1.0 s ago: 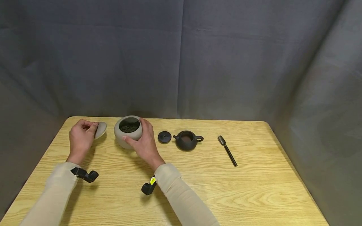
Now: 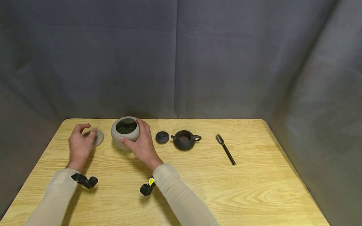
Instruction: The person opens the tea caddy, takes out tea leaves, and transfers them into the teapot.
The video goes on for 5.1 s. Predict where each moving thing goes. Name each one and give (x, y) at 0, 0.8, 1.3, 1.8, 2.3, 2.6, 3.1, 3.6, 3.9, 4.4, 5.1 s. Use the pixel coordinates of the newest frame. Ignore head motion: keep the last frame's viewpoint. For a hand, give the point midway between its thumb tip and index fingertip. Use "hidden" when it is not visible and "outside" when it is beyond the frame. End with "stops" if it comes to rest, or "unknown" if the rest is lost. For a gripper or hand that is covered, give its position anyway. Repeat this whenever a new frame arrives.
black tea scoop: (225, 149) (225, 149) (225, 149) (225, 149) (225, 149) (225, 149) (225, 149) (226, 149) (231, 148) (231, 145) (193, 144)
left hand: (99, 126) (122, 123) (128, 125) stops
right hand: (133, 127) (134, 127) (141, 138) (156, 151) (197, 146) (217, 143) (228, 150) (230, 154) (235, 148) (234, 141) (198, 140)

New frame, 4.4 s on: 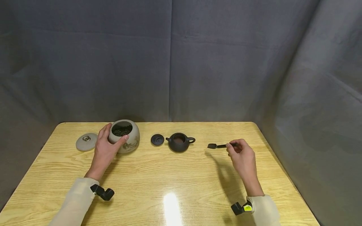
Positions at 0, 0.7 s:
black tea scoop: (223, 146) (186, 145)
right hand: (226, 143) (192, 142)

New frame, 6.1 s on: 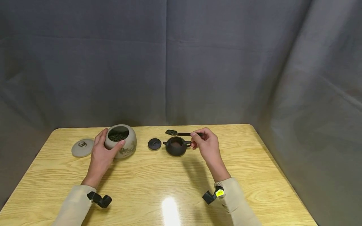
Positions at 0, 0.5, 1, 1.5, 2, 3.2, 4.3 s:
black tea scoop: (185, 134) (190, 140) (186, 141) (187, 141) (180, 135) (122, 137) (132, 133)
right hand: (192, 133) (196, 138) (187, 140) (189, 140) (182, 135) (127, 138) (139, 130)

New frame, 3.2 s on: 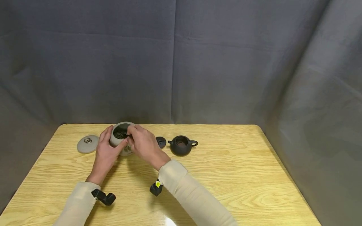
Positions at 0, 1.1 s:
black tea scoop: (127, 134) (137, 131)
right hand: (132, 136) (144, 128)

